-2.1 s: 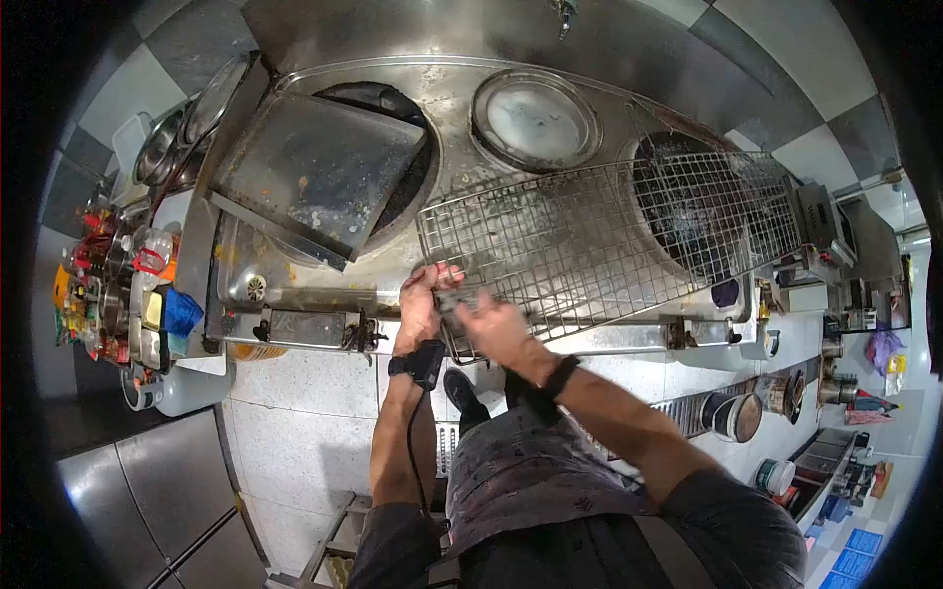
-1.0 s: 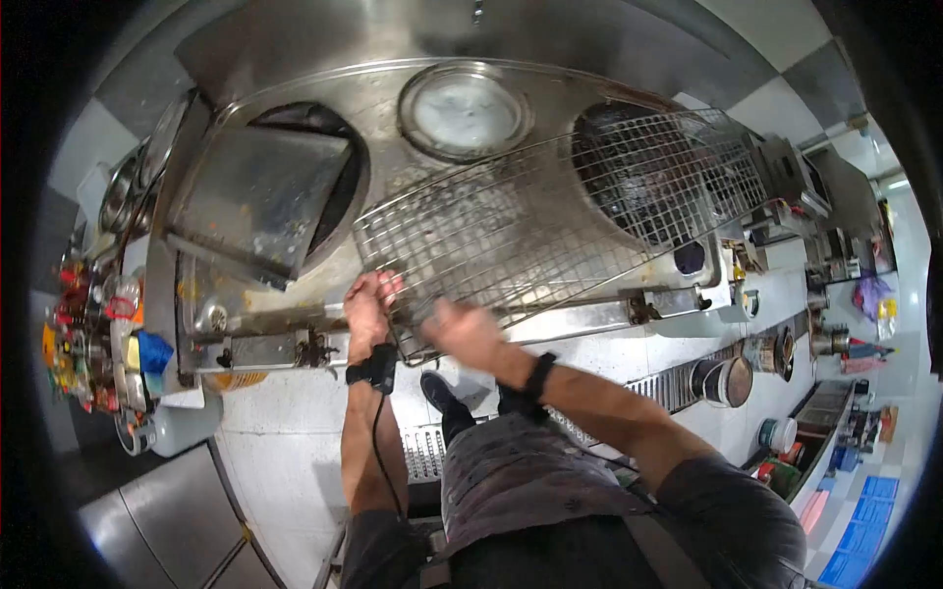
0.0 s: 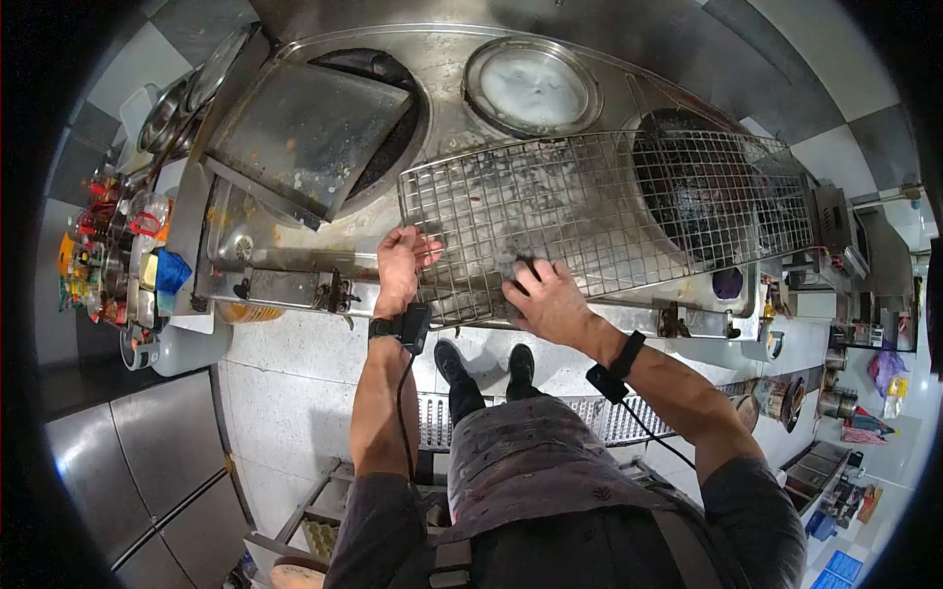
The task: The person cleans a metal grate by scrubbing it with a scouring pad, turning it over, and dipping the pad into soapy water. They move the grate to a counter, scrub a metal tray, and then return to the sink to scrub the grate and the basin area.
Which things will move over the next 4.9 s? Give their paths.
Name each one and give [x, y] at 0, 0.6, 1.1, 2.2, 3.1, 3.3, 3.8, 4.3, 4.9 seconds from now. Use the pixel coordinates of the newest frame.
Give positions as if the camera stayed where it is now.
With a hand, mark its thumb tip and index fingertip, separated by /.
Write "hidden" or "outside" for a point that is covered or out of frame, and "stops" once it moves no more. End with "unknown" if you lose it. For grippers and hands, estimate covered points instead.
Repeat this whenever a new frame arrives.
steel wool scouring pad: [520, 275] [434, 304] [451, 271] [579, 266] [421, 284] [562, 295] [576, 292] [550, 301] [571, 264]
left hand: [412, 226]/[419, 230] [412, 231]/[418, 235] [413, 225]/[415, 231] [412, 224]/[415, 228] [409, 222]/[418, 225] [406, 222]/[418, 224] [407, 226]/[414, 227] [407, 224]/[412, 227] [404, 239]/[388, 230]
right hand: [519, 322]/[511, 285] [452, 323]/[445, 317] [470, 304]/[458, 291] [588, 284]/[574, 265] [450, 308]/[438, 299] [575, 310]/[561, 298] [587, 309]/[578, 294] [557, 329]/[547, 314] [569, 294]/[566, 254]

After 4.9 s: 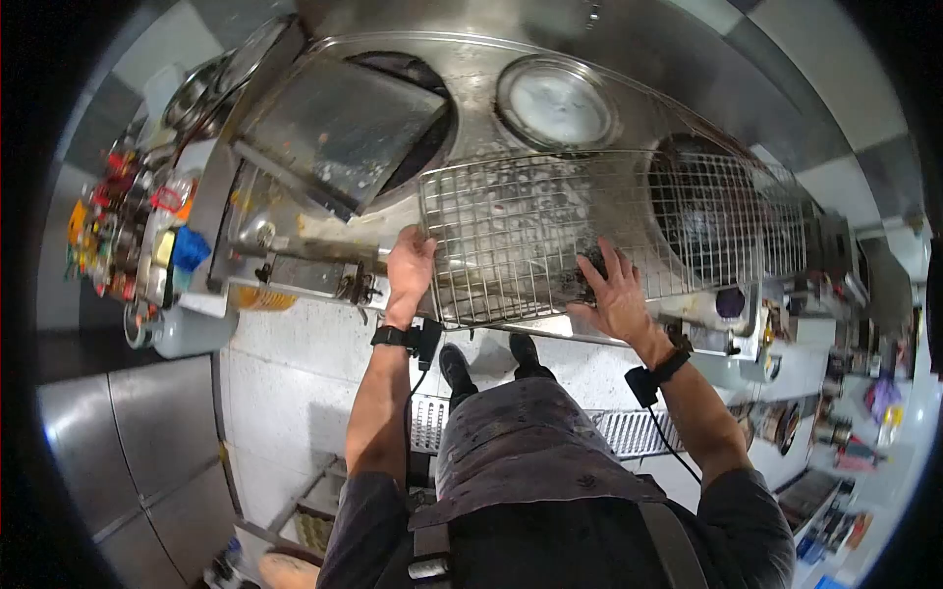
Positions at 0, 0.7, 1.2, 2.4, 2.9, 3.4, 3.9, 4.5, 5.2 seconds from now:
large wire mesh grate with handle: [622, 236] [603, 211] [603, 211] [603, 211] [603, 211] [603, 211] [603, 211] [603, 211] [621, 238]
steel wool scouring pad: [588, 274] [466, 299] [449, 279] [446, 333] [417, 313] [425, 237] [424, 194] [649, 182] [573, 211]
left hand: [430, 239]/[415, 229] [580, 297]/[551, 264] [572, 294]/[549, 263] [563, 299]/[548, 275] [559, 293]/[549, 273] [561, 295]/[541, 261] [560, 294]/[540, 257] [565, 294]/[545, 257] [433, 240]/[435, 242]
right hand: [584, 302]/[584, 263] [485, 307]/[462, 293] [461, 293]/[459, 287] [462, 330]/[462, 327] [431, 305]/[423, 310] [444, 236]/[432, 238] [447, 209]/[435, 205] [647, 206]/[646, 193] [569, 226]/[572, 215]

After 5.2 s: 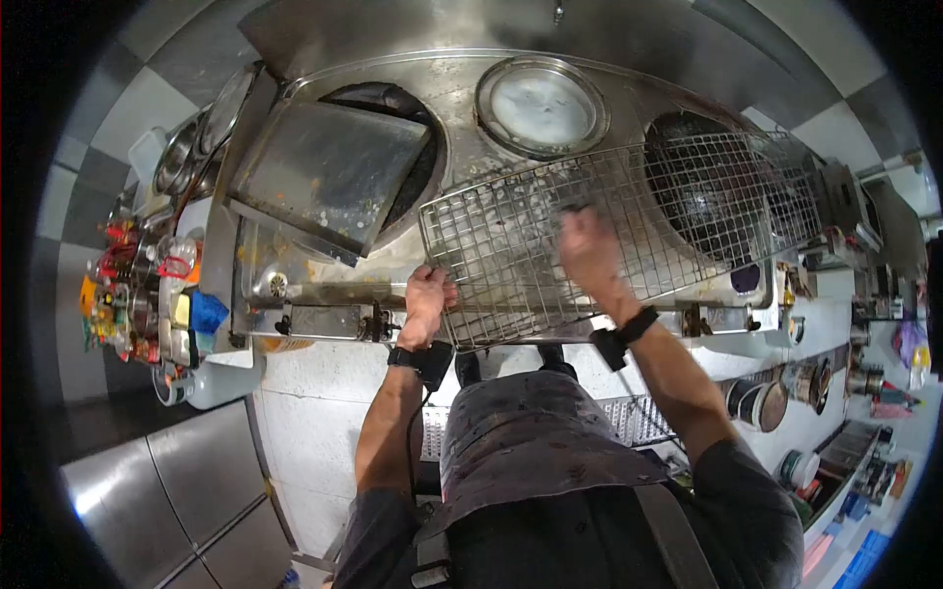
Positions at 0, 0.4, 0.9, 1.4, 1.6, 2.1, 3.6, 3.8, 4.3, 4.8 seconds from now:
large wire mesh grate with handle: [626, 231] [617, 233] [602, 228] [610, 225] [611, 220] [626, 213] [635, 224] stops
steel wool scouring pad: [572, 219] [553, 301] [525, 313] [592, 292] [694, 262] [549, 128] [472, 188] [522, 179] [496, 203] [488, 170]
left hand: [440, 268]/[443, 269] [437, 256]/[433, 255] [434, 242]/[433, 249] [431, 240]/[433, 246] [435, 241]/[435, 247] [438, 236]/[439, 249] [438, 246]/[445, 255] stops
right hand: [570, 235]/[572, 223] [560, 322]/[553, 308] [532, 340]/[524, 322] [592, 318]/[589, 299] [691, 273]/[694, 260] [560, 152]/[551, 124] [468, 212]/[460, 197] [537, 182]/[530, 169] [499, 219]/[502, 217] [484, 185]/[485, 180]

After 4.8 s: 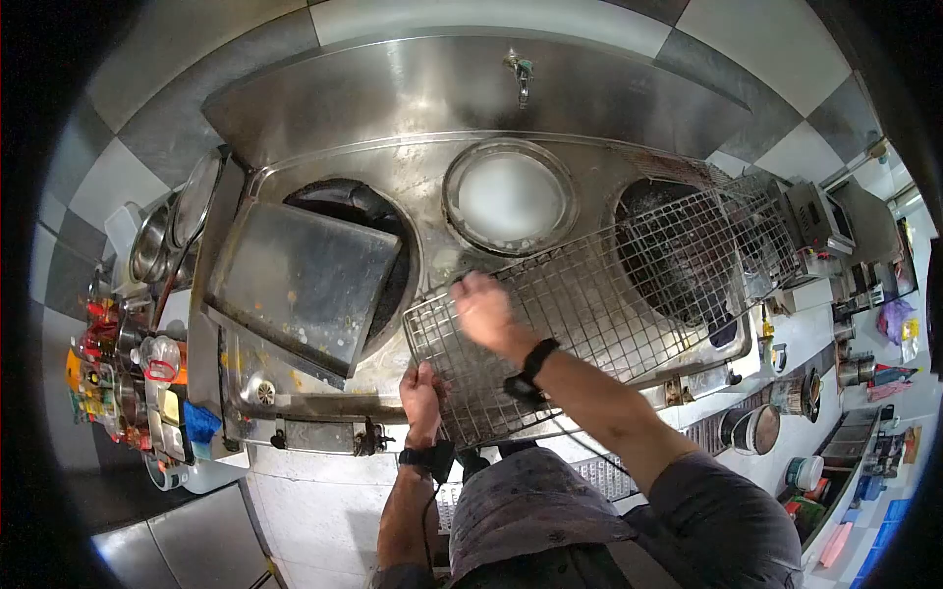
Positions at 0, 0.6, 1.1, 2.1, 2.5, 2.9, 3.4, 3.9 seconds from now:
large wire mesh grate with handle: [607, 309] [600, 311] [599, 323] [618, 308] [619, 291] [666, 281] [655, 278] [653, 285]
steel wool scouring pad: [464, 281] [470, 295] [489, 401] [555, 386] [717, 279] [774, 248] [776, 253] [754, 270]
left hand: [426, 360]/[428, 376] [417, 359]/[429, 368] [419, 364]/[427, 369] [416, 363]/[426, 373] [417, 362]/[424, 375] [426, 360]/[432, 381] [412, 350]/[420, 381] [399, 366]/[410, 395]
right hand: [462, 297]/[462, 292] [458, 315]/[456, 302] [489, 422]/[484, 413] [591, 408]/[589, 395] [737, 295]/[740, 291] [779, 255]/[781, 249] [776, 254]/[773, 249] [760, 262]/[762, 260]

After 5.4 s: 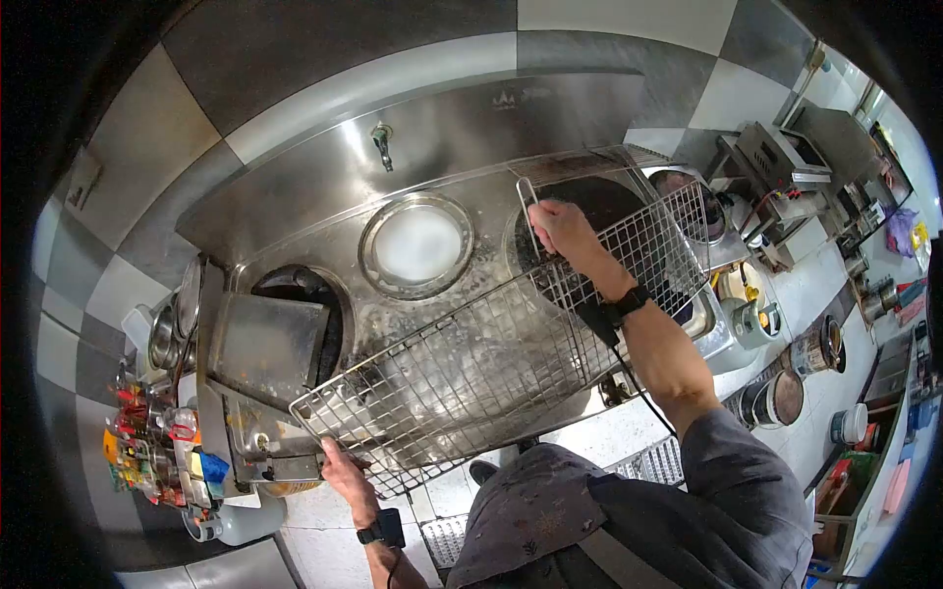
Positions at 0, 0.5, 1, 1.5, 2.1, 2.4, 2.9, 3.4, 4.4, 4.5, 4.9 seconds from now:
large wire mesh grate with handle: [542, 331] [664, 387] [706, 573] outside outside outside outside outside outside outside outside
left hand: [322, 439]/[347, 456] [293, 384]/[319, 408] [403, 250]/[404, 297] [821, 453]/[800, 454] [812, 483]/[805, 471] [841, 464]/[823, 453] [839, 518]/[822, 518] outside outside outside/[700, 588] [720, 553]/[714, 551]
right hand: [532, 213]/[537, 232] [678, 151]/[661, 161] [836, 477]/[832, 465] outside outside outside unknown

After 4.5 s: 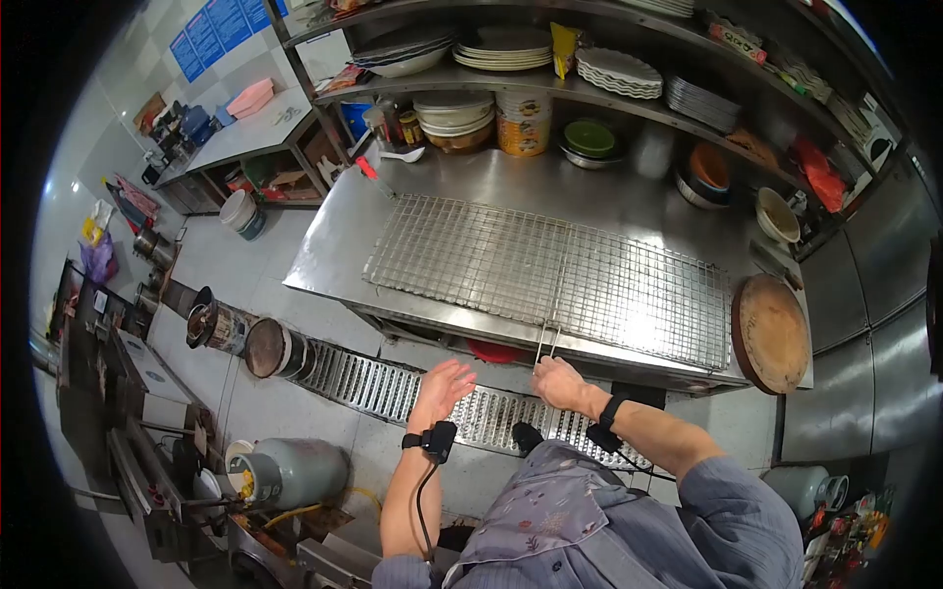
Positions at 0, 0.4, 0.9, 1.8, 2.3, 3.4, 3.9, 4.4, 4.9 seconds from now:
large wire mesh grate with handle: [560, 277] [561, 291] [534, 334] [534, 334] hidden hidden hidden hidden hidden
left hand: [457, 365]/[457, 360] [416, 424]/[420, 420] [380, 573]/[377, 584] outside outside outside outside outside unknown
right hand: [541, 391]/[543, 388] [543, 409]/[543, 405] [466, 491]/[463, 484] outside outside outside outside outside outside

